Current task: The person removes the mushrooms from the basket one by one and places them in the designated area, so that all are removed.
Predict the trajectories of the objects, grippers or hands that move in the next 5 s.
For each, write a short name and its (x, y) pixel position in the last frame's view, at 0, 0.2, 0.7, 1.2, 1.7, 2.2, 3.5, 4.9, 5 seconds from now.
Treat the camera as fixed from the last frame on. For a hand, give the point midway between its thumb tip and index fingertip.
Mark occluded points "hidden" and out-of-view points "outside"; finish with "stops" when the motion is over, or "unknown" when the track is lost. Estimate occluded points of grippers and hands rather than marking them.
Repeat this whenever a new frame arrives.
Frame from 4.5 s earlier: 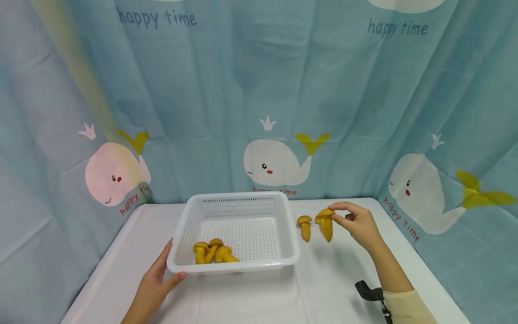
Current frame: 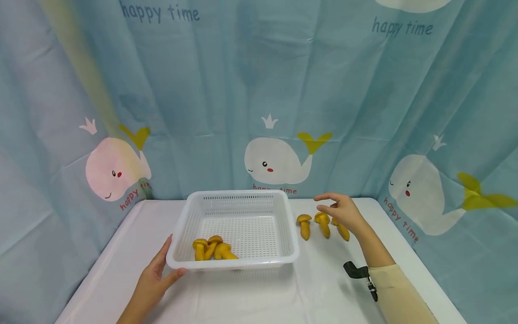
right hand: (312, 205) (308, 205) (294, 205) (275, 208) (256, 214) (233, 222) (218, 244) stops

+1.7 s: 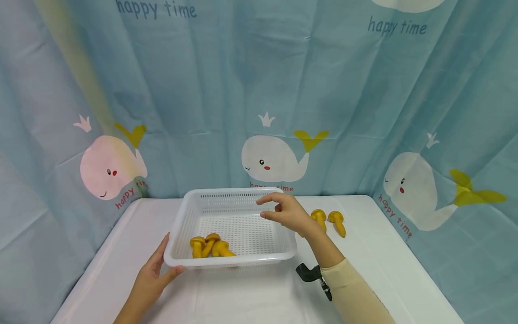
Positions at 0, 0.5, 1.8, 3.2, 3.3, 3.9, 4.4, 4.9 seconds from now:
yellow mushroom: (223, 250) (223, 250) (223, 250) (224, 251) (225, 250) (224, 243) (230, 237) (246, 227)
right hand: (253, 211) (231, 220) (216, 242) (216, 246) (215, 245) (214, 236) (221, 226) (239, 217)

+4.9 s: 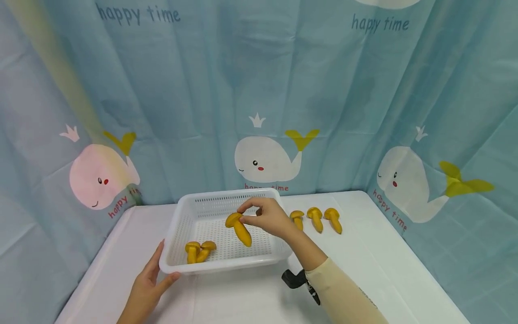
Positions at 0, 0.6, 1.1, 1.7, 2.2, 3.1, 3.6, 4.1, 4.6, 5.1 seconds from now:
yellow mushroom: (240, 229) (267, 229) (290, 229) (302, 229) (304, 233) (303, 244) stops
right hand: (233, 219) (264, 219) (290, 220) (303, 221) (305, 225) (302, 235) (299, 238) (301, 239) (301, 234) (289, 221)

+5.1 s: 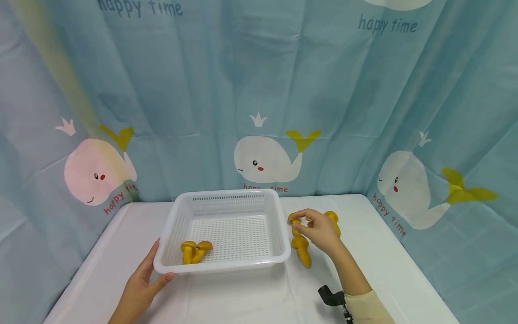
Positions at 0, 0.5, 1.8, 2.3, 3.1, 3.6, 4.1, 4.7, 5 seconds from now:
right hand: (288, 224) (252, 223) (197, 235) (196, 238) (199, 247) (199, 250) (200, 250) (201, 247) (201, 241)

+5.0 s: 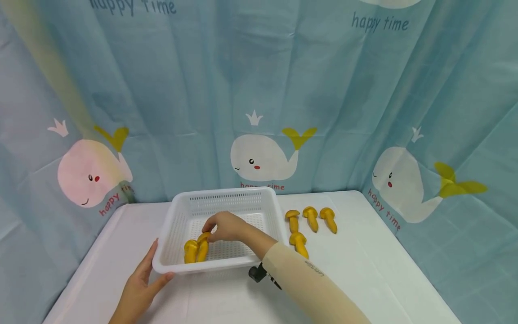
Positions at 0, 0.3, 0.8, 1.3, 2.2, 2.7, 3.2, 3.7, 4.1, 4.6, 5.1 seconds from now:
yellow mushroom: (203, 247) (201, 244) (206, 238) (226, 232) (260, 236) (281, 237) (294, 235) (309, 233) (316, 235) (318, 241) (320, 245)
right hand: (199, 241) (197, 235) (202, 227) (224, 221) (261, 225) (281, 227) (295, 225) (308, 222) (313, 226) (316, 232) (316, 234)

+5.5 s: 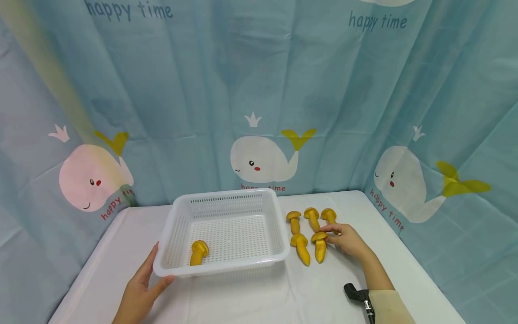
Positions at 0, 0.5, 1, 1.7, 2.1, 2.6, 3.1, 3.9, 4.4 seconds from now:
right hand: (318, 237) (321, 235) (317, 225) (279, 197) (252, 190) (222, 192) (197, 210) (190, 232) (190, 241)

